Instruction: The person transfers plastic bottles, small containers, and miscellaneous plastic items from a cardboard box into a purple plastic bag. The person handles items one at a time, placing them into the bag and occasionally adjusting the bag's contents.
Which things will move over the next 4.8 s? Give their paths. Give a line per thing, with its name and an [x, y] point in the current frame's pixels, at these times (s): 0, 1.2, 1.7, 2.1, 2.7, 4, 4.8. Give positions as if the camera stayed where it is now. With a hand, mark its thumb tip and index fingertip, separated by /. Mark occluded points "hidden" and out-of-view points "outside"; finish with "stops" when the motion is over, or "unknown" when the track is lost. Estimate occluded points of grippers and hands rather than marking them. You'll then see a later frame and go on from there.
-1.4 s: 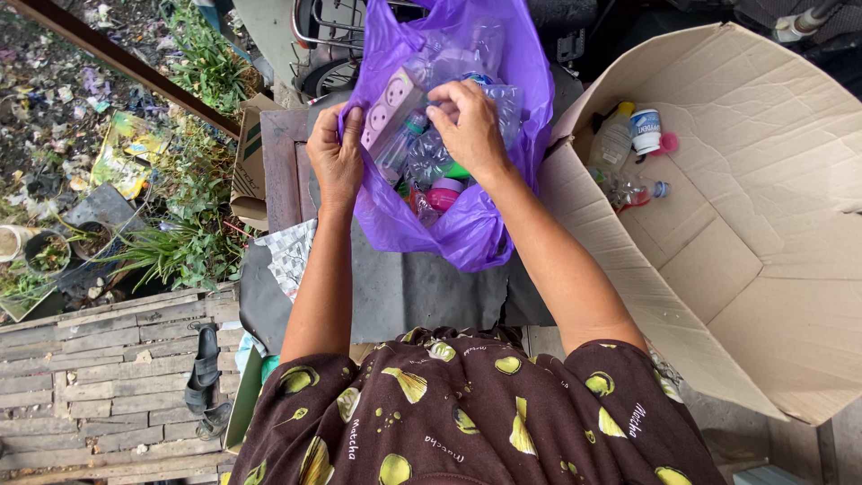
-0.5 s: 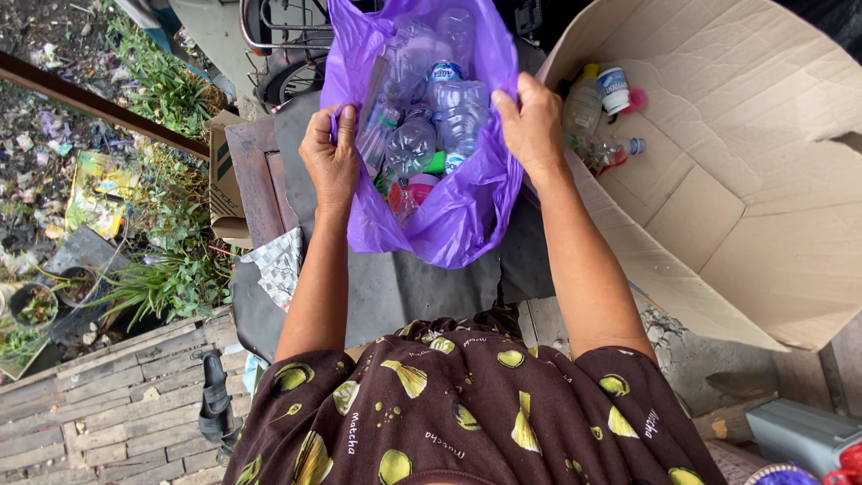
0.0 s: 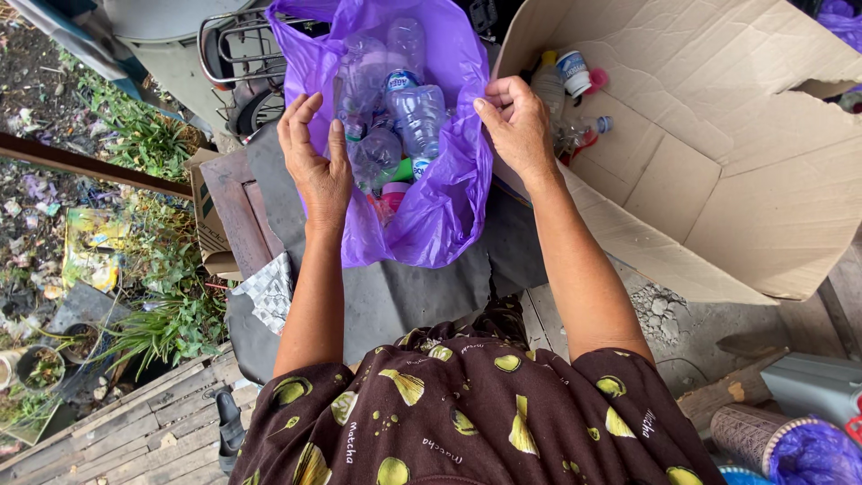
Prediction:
large purple plastic bag: [397, 132] [376, 121] stops
large clear water bottle with blue cap: [575, 137] [575, 137] [575, 137] [575, 137] [575, 137] [615, 93] outside
left hand: [337, 123]/[317, 98] [718, 181]/[732, 160] [708, 159]/[714, 140] [661, 105]/[671, 85] [644, 57]/[641, 40] [624, 72]/[590, 65] [547, 19]/outside
right hand: [476, 102]/[486, 93] [770, 197]/[774, 191] [774, 180]/[775, 176] [748, 130]/[751, 125] [701, 82]/[705, 77] [635, 58]/[626, 60] outside

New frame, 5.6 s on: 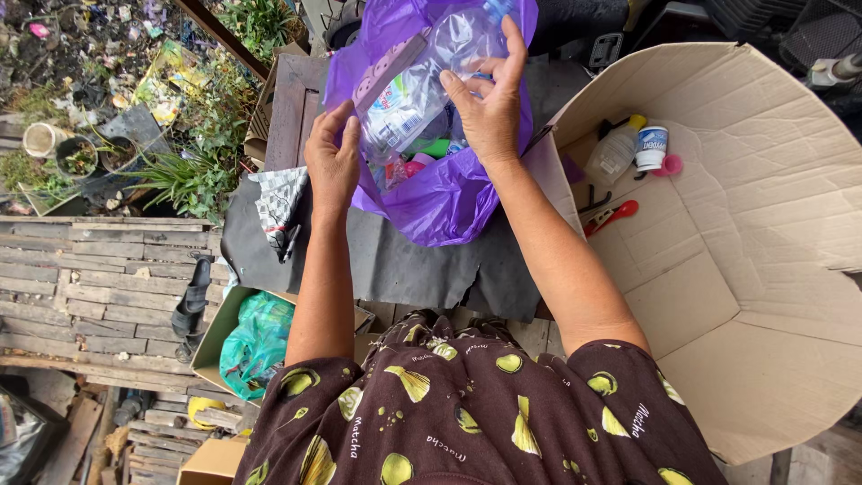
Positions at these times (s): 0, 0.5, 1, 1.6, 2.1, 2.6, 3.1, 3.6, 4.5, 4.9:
large purple plastic bag: [428, 121] [428, 121] [446, 117] [448, 104] [452, 95] [441, 108] [433, 92] [442, 97] [426, 101] [395, 91]
large clear water bottle with blue cap: [428, 84] [448, 126] [464, 132] [448, 117] [415, 94] [415, 94] [415, 94] [420, 83] [238, 62] [238, 62]
left hand: [353, 120]/[349, 103] [429, 134]/[383, 106] [459, 147]/[410, 121] [421, 101]/[399, 87] [436, 108]/[386, 58] [346, 107]/[352, 95] [381, 87]/[345, 14] [424, 118]/[390, 57] [312, 76]/[310, 80] [318, 86]/[319, 92]
right hand: [442, 77]/[508, 20] [466, 105]/[489, 62] [480, 169]/[504, 121] [500, 154]/[504, 144] [518, 117]/[522, 121] [526, 108]/[528, 113] [457, 130]/[515, 115] [476, 128]/[504, 127] [521, 93]/[515, 98] [438, 100]/[444, 92]

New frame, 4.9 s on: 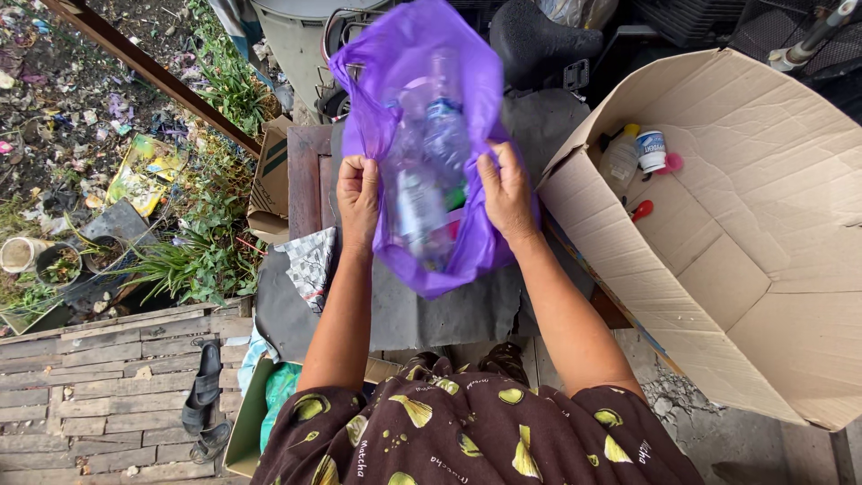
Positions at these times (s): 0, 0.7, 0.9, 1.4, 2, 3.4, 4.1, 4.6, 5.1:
large purple plastic bag: [431, 148] [445, 147] [450, 150] [429, 156] [444, 168] [440, 156] [434, 154] [434, 155] [445, 161]
left hand: [371, 159]/[372, 164] [336, 157]/[347, 160] [345, 147]/[354, 145] [385, 137]/[385, 137] [442, 161]/[440, 152] [387, 129]/[391, 124] [396, 146]/[384, 120] [392, 151]/[389, 126] [369, 111]/[380, 108]
right hand: [485, 153]/[485, 144] [548, 124]/[551, 131] [522, 128]/[553, 114] [479, 143]/[475, 128] [476, 146]/[482, 119] [523, 117]/[507, 119] [449, 157]/[481, 117] [481, 151]/[479, 148] [496, 137]/[504, 151]

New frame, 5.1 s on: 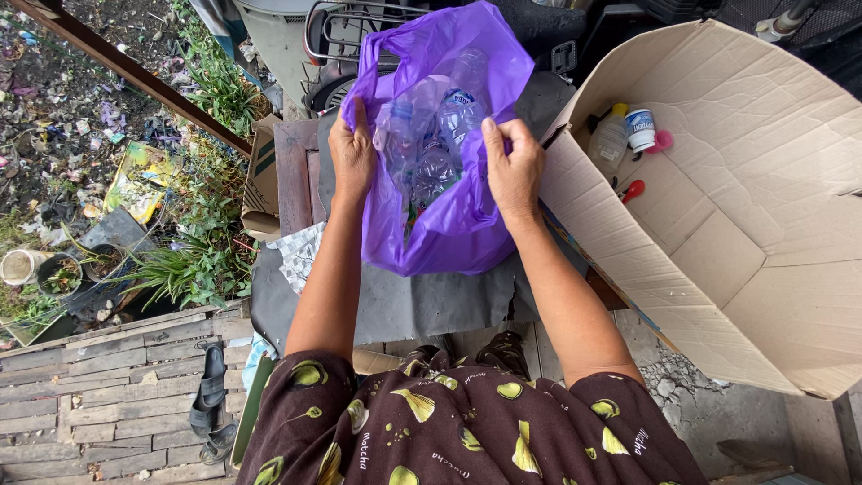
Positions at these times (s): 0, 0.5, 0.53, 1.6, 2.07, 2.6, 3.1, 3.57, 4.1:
large purple plastic bag: [438, 148] [451, 135] [451, 135] [438, 155] [439, 150] [432, 150] [428, 151] [417, 151] [427, 142]
left hand: [358, 100]/[369, 96] [403, 161]/[348, 130] [405, 164]/[351, 135] [359, 157]/[340, 134] [367, 154]/[373, 154] [344, 150]/[353, 149] [361, 160]/[360, 153] [394, 140]/[365, 101] [360, 137]/[373, 148]
right hand: [487, 122]/[497, 136] [507, 61]/[569, 35] [507, 61]/[565, 36] [481, 136]/[511, 105] [480, 131]/[477, 115] [483, 120]/[472, 116] [491, 87]/[495, 71] [432, 166]/[470, 124] [504, 107]/[503, 99]

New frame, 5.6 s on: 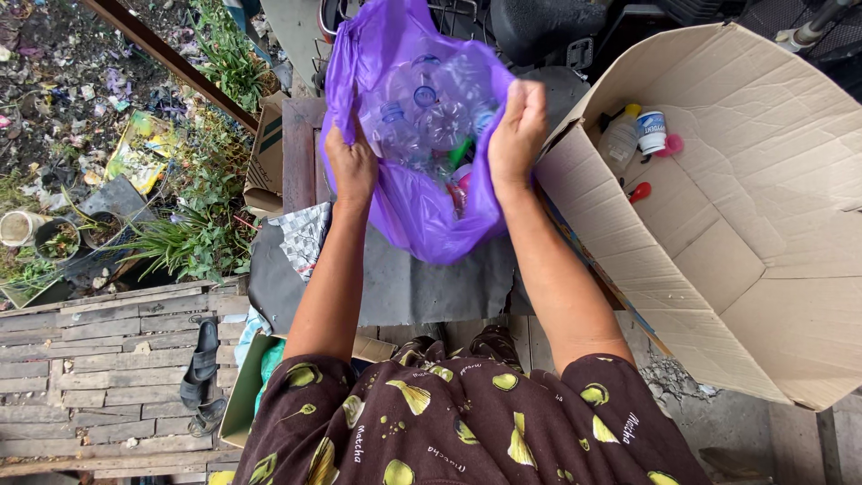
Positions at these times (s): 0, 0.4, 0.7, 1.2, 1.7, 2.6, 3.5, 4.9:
large purple plastic bag: [420, 132] [416, 137] [403, 140] stops
small pink plastic cup: [671, 144] [671, 144] [671, 144] [671, 144] [671, 144] [671, 144] [658, 156] [624, 77]
left hand: [353, 111]/[356, 91] [388, 123]/[327, 79] [398, 117]/[321, 65] [528, 155]/[523, 102] [716, 163]/[732, 115] [660, 125]/[654, 101] [645, 152]/[639, 135] [644, 97]/[638, 63]
right hand: [516, 84]/[512, 96] [493, 104]/[504, 108] [507, 116]/[519, 114] [634, 159]/[644, 156] [804, 166]/[820, 165] [701, 144]/[716, 125] [661, 150]/[686, 142] [659, 87]/[676, 54]

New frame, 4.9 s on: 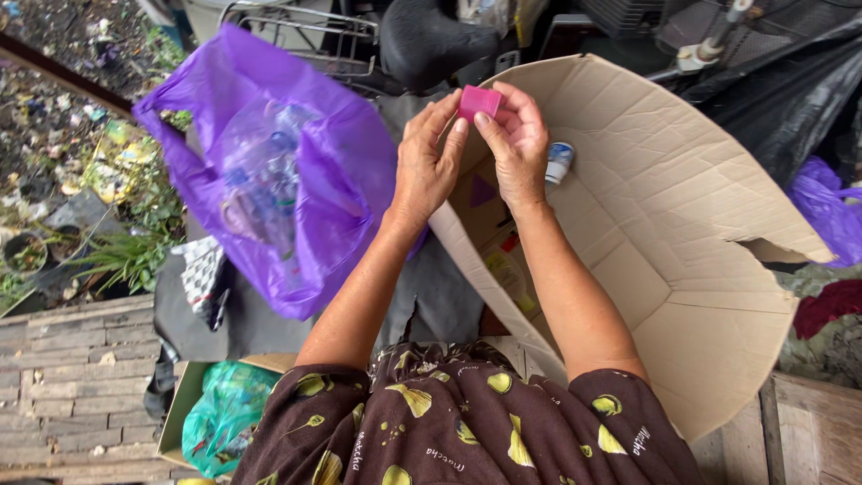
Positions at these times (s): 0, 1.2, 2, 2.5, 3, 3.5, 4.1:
small pink plastic cup: [478, 104] [312, 219] [312, 219] [312, 219] [312, 219] hidden hidden
left hand: [463, 126]/[456, 94] [254, 179]/[246, 161] [351, 177]/[350, 151] [478, 193]/[485, 171] [577, 158]/[574, 132] [558, 155]/[547, 140] [565, 152]/[556, 142]
right hand: [481, 117]/[496, 85] [291, 206]/[275, 168] [385, 199]/[388, 177] [515, 214]/[525, 198] [597, 182]/[605, 169] [579, 169]/[593, 155] [564, 169]/[580, 154]

